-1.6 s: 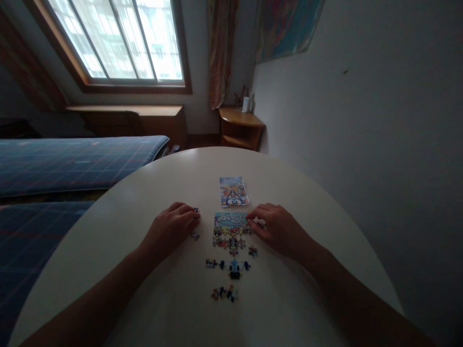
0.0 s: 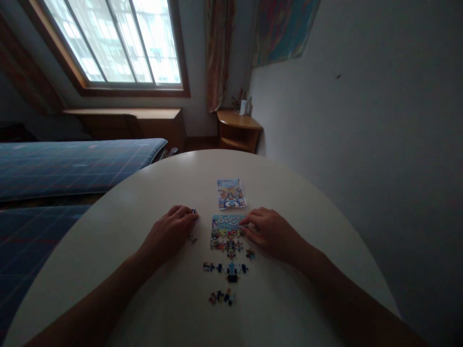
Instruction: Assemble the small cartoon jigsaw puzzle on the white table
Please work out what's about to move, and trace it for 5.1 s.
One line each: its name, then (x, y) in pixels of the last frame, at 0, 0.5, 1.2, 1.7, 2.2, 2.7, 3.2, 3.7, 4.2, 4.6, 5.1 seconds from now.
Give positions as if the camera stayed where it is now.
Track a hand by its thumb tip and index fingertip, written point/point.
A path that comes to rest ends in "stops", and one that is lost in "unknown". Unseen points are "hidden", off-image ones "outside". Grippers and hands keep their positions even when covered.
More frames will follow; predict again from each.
blue and pink jigsaw piece: hidden hidden (180, 221) (180, 221) (180, 221) (182, 219) (183, 217) (183, 216) (187, 230) stops
brown and blue jigsaw piece: hidden hidden (176, 235) (176, 235) (176, 235) (176, 235) (176, 235) (176, 235) (177, 232) (178, 224) hidden
left hand: (194, 221)/(198, 218) (187, 214)/(188, 215) (174, 218)/(175, 214) (172, 220)/(175, 218) (176, 218)/(179, 218) (182, 220)/(181, 219) (184, 219)/(186, 215) (179, 215)/(180, 215) (176, 234)/(174, 230) (177, 218)/(176, 216) (188, 211)/(189, 209)
right hand: (244, 230)/(241, 228) (269, 217)/(268, 218) (282, 222)/(279, 225) (280, 219)/(279, 221) (273, 220)/(276, 220) (272, 214)/(272, 215) stops

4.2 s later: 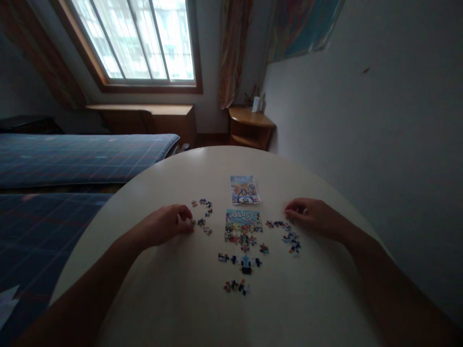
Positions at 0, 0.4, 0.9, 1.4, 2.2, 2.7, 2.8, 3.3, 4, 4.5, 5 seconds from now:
dark blue jigsaw piece: (203, 201) (203, 201) (203, 203) (203, 204) (224, 224) (236, 236) (237, 238) (238, 236) (231, 269) (227, 274) (229, 277)
left hand: (191, 225)/(189, 222) (192, 210)/(191, 209) (202, 204)/(202, 203) (201, 205)/(201, 204) (220, 223)/(220, 225) (233, 236)/(232, 239) (233, 235)/(232, 238) (232, 235)/(233, 235) (219, 291)/(227, 291) outside/(232, 295) outside/(230, 293)
right hand: (287, 212)/(287, 214) (286, 213)/(285, 214) (286, 213)/(285, 215) (285, 213)/(284, 215) (264, 226)/(262, 224) (238, 246)/(238, 239) (239, 244)/(238, 237) (239, 241)/(236, 235) (234, 267)/(230, 270) (229, 271)/(224, 273) (232, 271)/(226, 276)

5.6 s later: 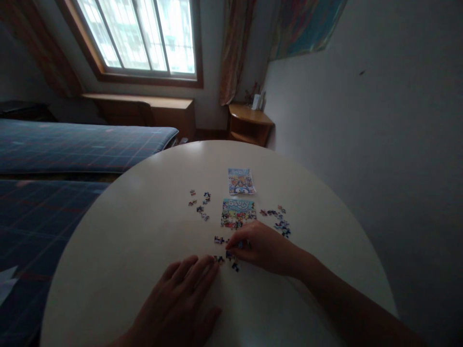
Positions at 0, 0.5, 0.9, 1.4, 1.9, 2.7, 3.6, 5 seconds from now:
dark blue jigsaw piece: (229, 254) (224, 230) (217, 233) (218, 234) (223, 238) stops
left hand: (209, 297)/(218, 267) (210, 292)/(222, 253) (212, 301)/(222, 254) (214, 302)/(225, 254) (211, 308)/(229, 260) (211, 275)/(226, 246) (203, 194)/(205, 190) (190, 187)/(194, 188)
right hand: (231, 251)/(226, 254) (226, 226)/(222, 227) (219, 230)/(216, 230) (220, 232)/(216, 233) (228, 236)/(222, 237) (241, 251)/(239, 246) (248, 227)/(245, 227) (250, 223)/(249, 224)

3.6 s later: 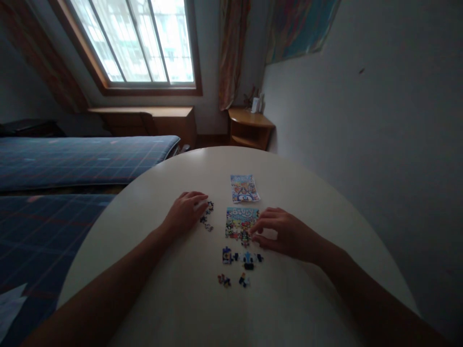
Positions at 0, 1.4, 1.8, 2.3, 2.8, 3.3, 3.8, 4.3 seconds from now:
orange multicolored jigsaw piece: hidden (196, 196) (212, 205) (246, 225) (247, 223) (246, 227) (239, 229) (227, 240)
left hand: (206, 203)/(208, 199) (193, 197)/(197, 198) (222, 213)/(223, 214) (239, 234)/(245, 233) (242, 232)/(243, 224) (238, 232)/(249, 225) (233, 231)/(238, 226) (221, 243)/(226, 242)
right hand: (253, 238)/(250, 238) (255, 234)/(254, 235) (248, 222)/(246, 223) (246, 222)/(242, 230) (249, 224)/(248, 232) (246, 229)/(246, 236) (243, 232)/(244, 241) (236, 264)/(233, 254)

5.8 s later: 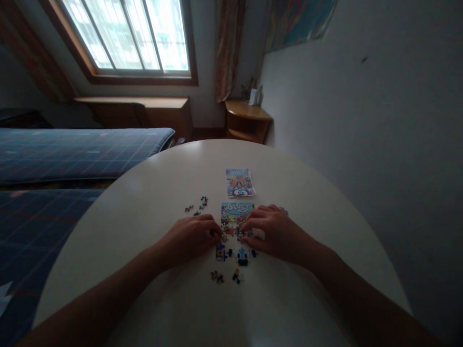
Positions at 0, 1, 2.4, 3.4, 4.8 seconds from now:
orange multicolored jigsaw piece: (221, 237) (239, 224) hidden (258, 225) (258, 230)
left hand: (217, 237)/(220, 238) (225, 240)/(227, 240) (241, 293)/(259, 249) (242, 298)/(261, 249) (252, 311)/(263, 253)
right hand: (242, 240)/(243, 235) (244, 230)/(241, 229) (264, 217)/(253, 214) (262, 228)/(256, 224) (262, 232)/(258, 230)

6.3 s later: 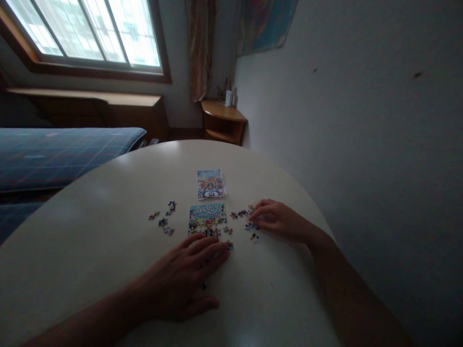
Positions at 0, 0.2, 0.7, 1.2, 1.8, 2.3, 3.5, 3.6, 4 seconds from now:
pink and purple jigsaw piece: (234, 215) (234, 215) (235, 214) (233, 213) (224, 219) (219, 216) (204, 218) stops
left hand: (217, 304)/(233, 256) (216, 297)/(232, 257) (218, 297)/(233, 258) (208, 278)/(222, 246) (204, 266)/(216, 240) (205, 260)/(215, 237) (199, 224)/(203, 221) stops
right hand: (253, 222)/(249, 222) (242, 217)/(239, 210) (237, 218)/(235, 215) (234, 209)/(236, 212) (227, 218)/(229, 222) (228, 219)/(224, 217) (203, 224)/(203, 221) (203, 224)/(203, 220) (208, 228)/(204, 222)

